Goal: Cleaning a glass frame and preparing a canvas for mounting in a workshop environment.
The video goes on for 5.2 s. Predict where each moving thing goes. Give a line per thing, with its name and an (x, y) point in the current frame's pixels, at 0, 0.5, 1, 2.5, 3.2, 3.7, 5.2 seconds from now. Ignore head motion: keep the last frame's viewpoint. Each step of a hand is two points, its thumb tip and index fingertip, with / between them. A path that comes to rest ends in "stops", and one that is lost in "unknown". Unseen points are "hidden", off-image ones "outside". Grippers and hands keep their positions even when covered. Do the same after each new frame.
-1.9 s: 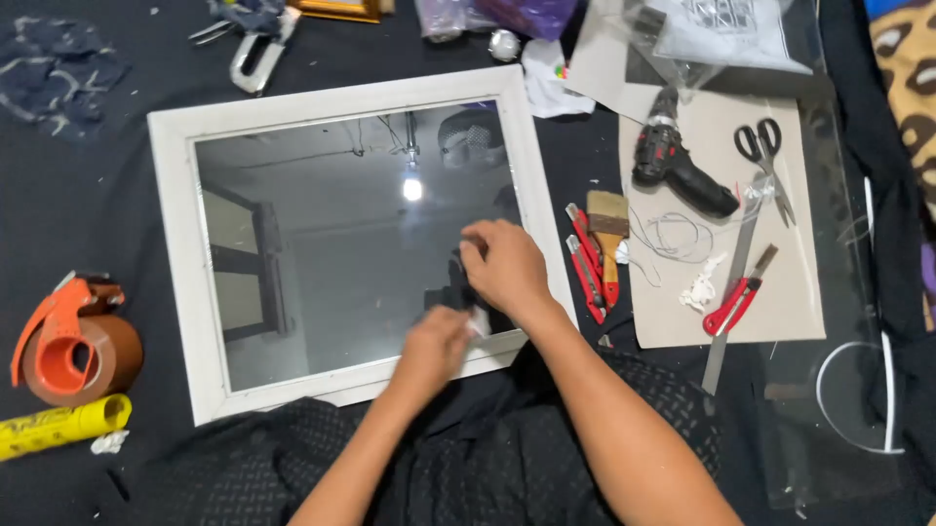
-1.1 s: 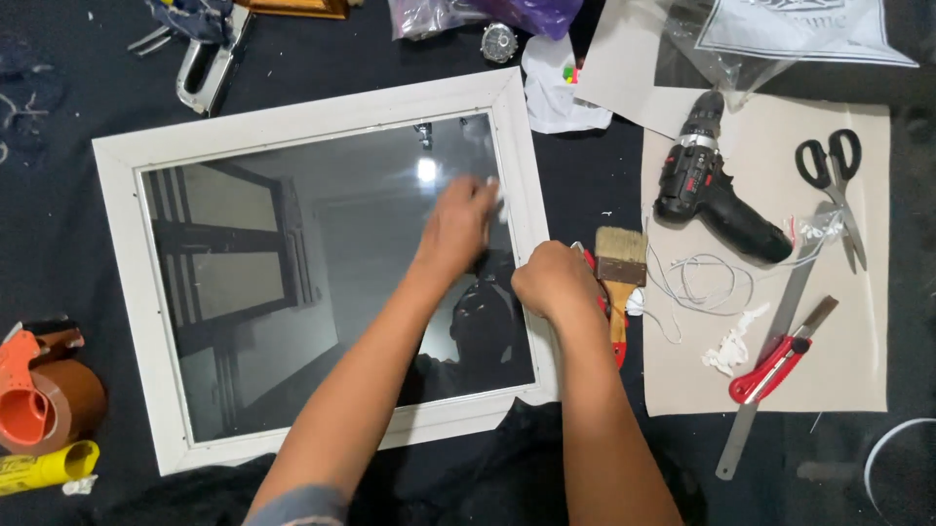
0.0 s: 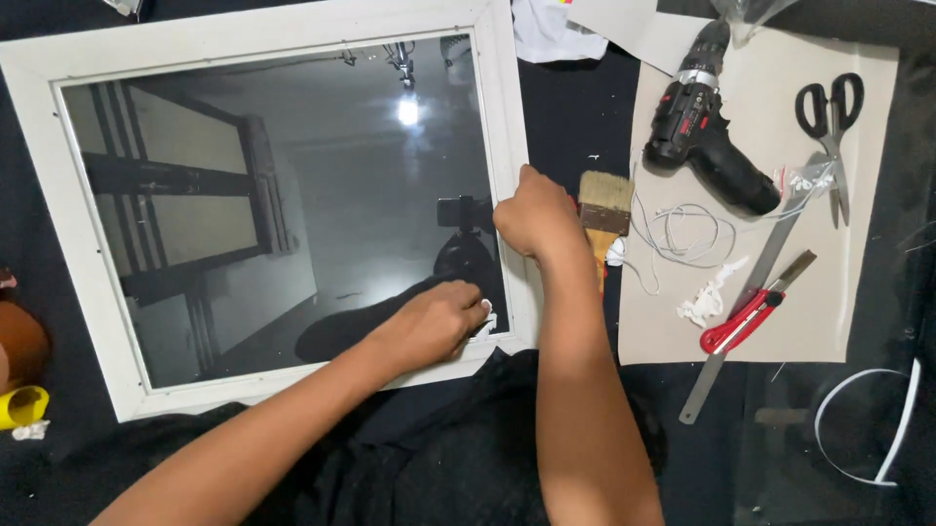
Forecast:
small white wiping tissue: (486, 317) (495, 276) (492, 334) (455, 133) (439, 179) (444, 326) (408, 202)
left hand: (478, 317)/(467, 325) (492, 289)/(481, 296) (475, 340)/(466, 348) (430, 134)/(427, 142) (405, 175)/(401, 183) (431, 344)/(421, 354) (396, 225)/(388, 232)
right hand: (505, 221)/(529, 185) (514, 208)/(527, 172) (516, 217)/(524, 177) (507, 221)/(528, 181) (501, 215)/(519, 174) (438, 227)/(460, 172) (438, 290)/(446, 293)

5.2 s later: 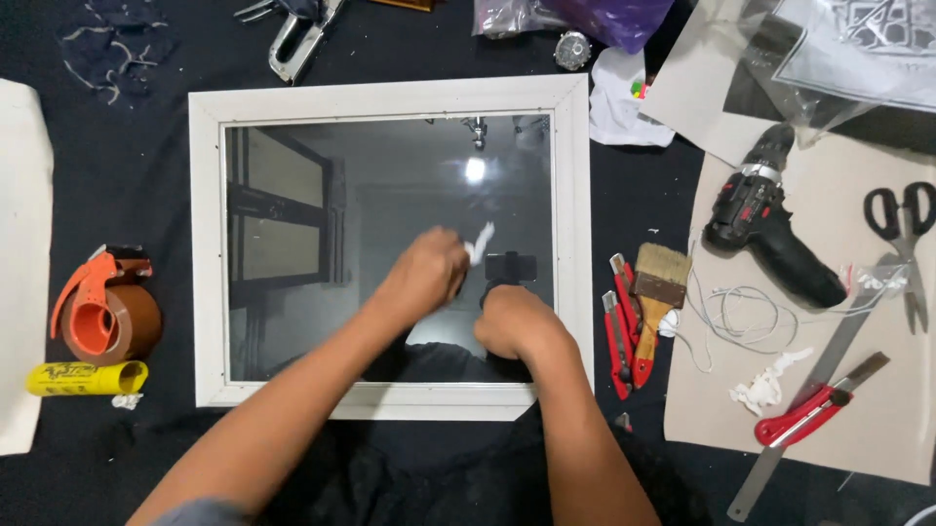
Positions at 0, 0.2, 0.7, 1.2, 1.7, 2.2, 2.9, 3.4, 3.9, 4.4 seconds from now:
small white wiping tissue: (478, 244) (472, 371) (460, 154) (463, 201) (455, 366) (470, 237) (437, 326) (412, 189) (394, 141) (351, 341)
left hand: (465, 263)/(457, 268) (446, 388)/(441, 394) (451, 179)/(441, 181) (446, 199)/(437, 204) (428, 382)/(419, 386) (457, 264)/(448, 260) (424, 390)/(434, 341) (416, 413)/(425, 352) (340, 407)/(326, 415) (340, 409)/(350, 407)
right hand: (495, 325)/(501, 330) (490, 324)/(497, 325) (491, 319)/(503, 329) (495, 316)/(505, 333) (501, 291)/(505, 291) (458, 269)/(450, 233) (448, 328)/(449, 325) (417, 190)/(419, 186) (396, 133)/(402, 131) (358, 357)/(371, 355)

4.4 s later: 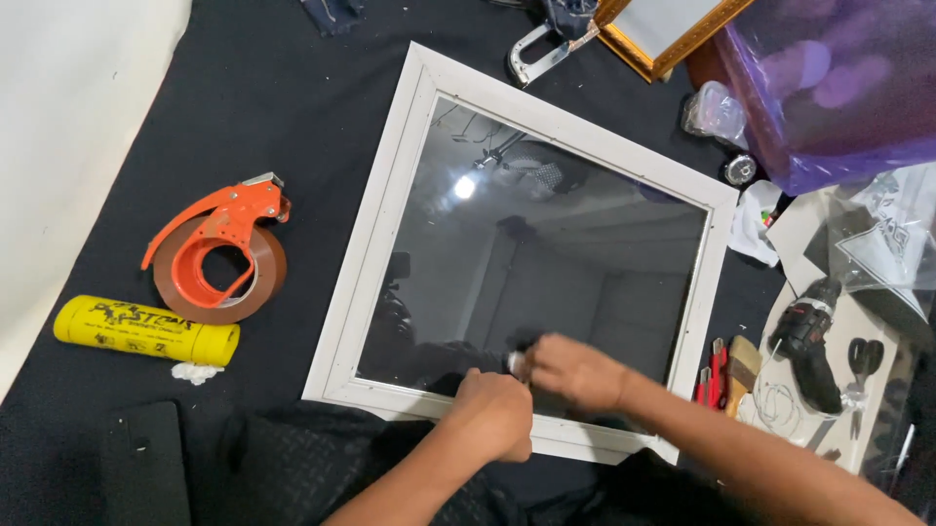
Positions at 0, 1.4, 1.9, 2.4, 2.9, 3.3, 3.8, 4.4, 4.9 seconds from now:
small white wiping tissue: (516, 362) (458, 261) (409, 367) (402, 256) (444, 104) (436, 118) (417, 200) (378, 298) (372, 362)
left hand: (516, 435)/(510, 432) (445, 371)/(443, 369) (384, 310)/(381, 294) (353, 274)/(335, 227) (354, 290)/(354, 243) (359, 297)/(358, 246) (355, 282)/(363, 245) (329, 326)/(335, 266) (335, 321)/(338, 265)
right hand: (539, 384)/(531, 381) (476, 277)/(478, 273) (418, 387)/(421, 379) (400, 266)/(414, 274) (455, 103)/(451, 93) (450, 111)/(445, 104) (426, 201)/(420, 196) (384, 299)/(380, 290) (381, 357)/(376, 357)

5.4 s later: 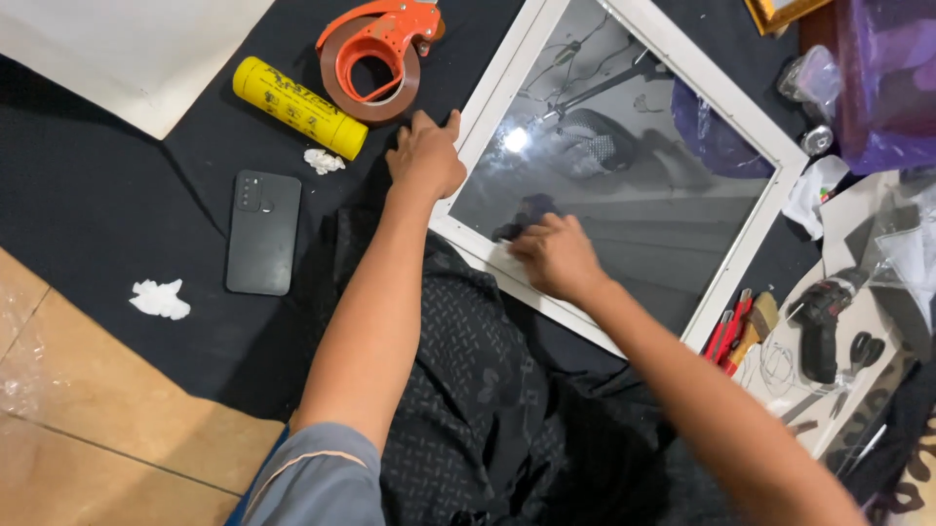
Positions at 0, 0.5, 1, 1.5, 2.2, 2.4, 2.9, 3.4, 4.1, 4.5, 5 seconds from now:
small white wiping tissue: (510, 251) (548, 262) (558, 269) (675, 304) (604, 310) (617, 317) (646, 353) (671, 341) (711, 256) (751, 184) (660, 288)
left hand: (442, 163)/(452, 118) (445, 158)/(455, 116) (445, 163)/(443, 124) (678, 302)/(698, 269) (604, 304)/(605, 301) (613, 305)/(608, 305) (638, 337)/(643, 339) (669, 336)/(661, 336) (706, 253)/(701, 251) (746, 177)/(741, 178) (653, 285)/(651, 284)
right hand: (519, 256)/(515, 256) (566, 284)/(558, 269) (566, 281)/(564, 289) (684, 307)/(684, 293) (782, 292)/(765, 295) (717, 291)/(733, 306) (698, 293)/(715, 302) (711, 301)/(719, 297) (720, 302)/(724, 295) (712, 300)/(731, 309) (715, 304)/(718, 299)

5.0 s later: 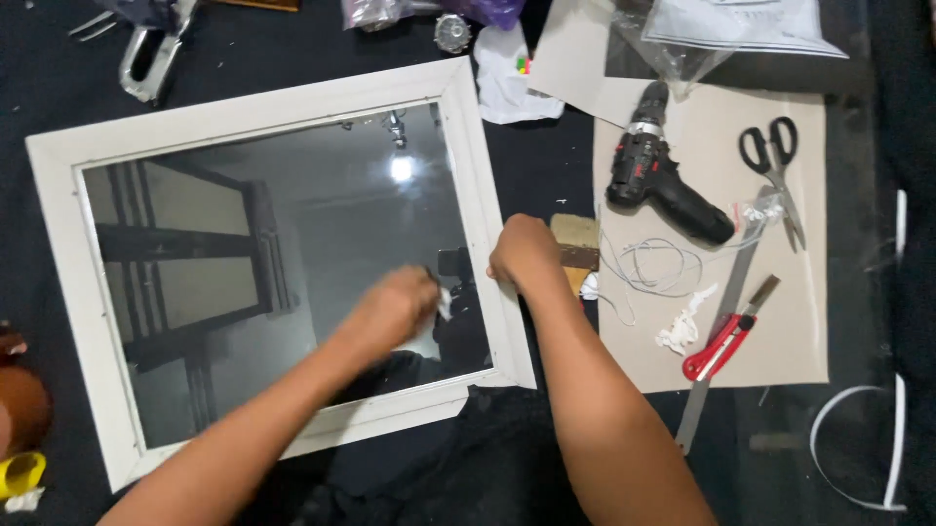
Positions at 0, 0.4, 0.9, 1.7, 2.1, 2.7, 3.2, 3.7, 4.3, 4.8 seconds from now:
small white wiping tissue: (442, 301) (433, 209) (431, 214) (405, 225) (413, 262) (353, 135) (416, 344) (400, 236) (337, 130) (390, 372)
left hand: (431, 304)/(427, 306) (423, 216)/(416, 219) (420, 216)/(410, 222) (395, 232)/(385, 238) (403, 272)/(394, 275) (336, 122)/(336, 132) (406, 346)/(399, 351) (390, 246)/(382, 253) (327, 124)/(324, 129) (377, 373)/(374, 382)
right hand: (502, 274)/(514, 257) (501, 272)/(512, 255) (507, 279)/(511, 261) (499, 285)/(511, 265) (513, 293)/(520, 268) (496, 285)/(516, 269) (496, 280)/(513, 264) (505, 291)/(513, 265) (506, 292)/(520, 265) (505, 259)/(502, 258)

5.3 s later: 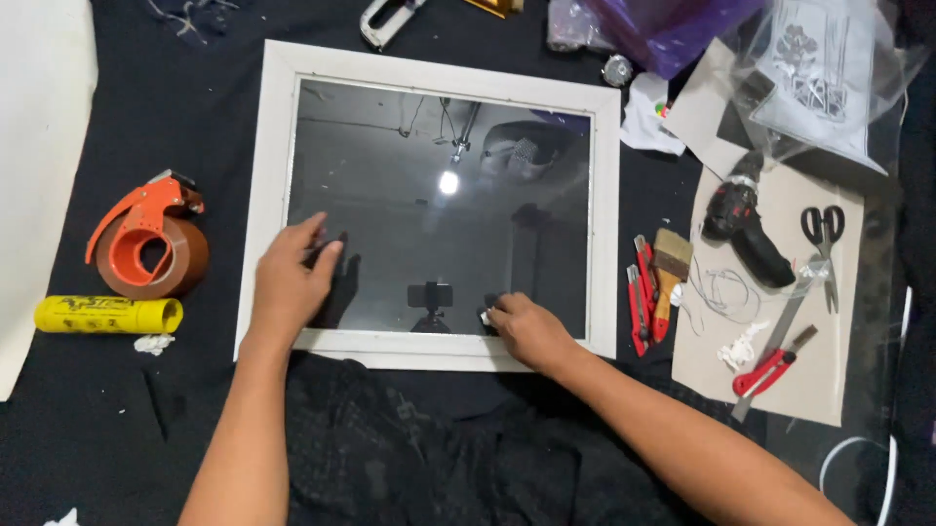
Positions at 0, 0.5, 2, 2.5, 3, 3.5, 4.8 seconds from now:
small white wiping tissue: (487, 316) (512, 114) (461, 115) (425, 189) (357, 331) (359, 158) (305, 99)
left hand: (339, 246)/(325, 218) (277, 226)/(241, 206) (269, 232)/(242, 212) (272, 230)/(246, 212) (273, 230)/(246, 212) (272, 231)/(246, 213) (281, 227)/(248, 210)
right hand: (496, 320)/(494, 318) (517, 114)/(518, 109) (467, 116)/(470, 117) (447, 210)/(454, 208) (362, 336)/(373, 336) (372, 170)/(379, 177) (315, 106)/(318, 109)

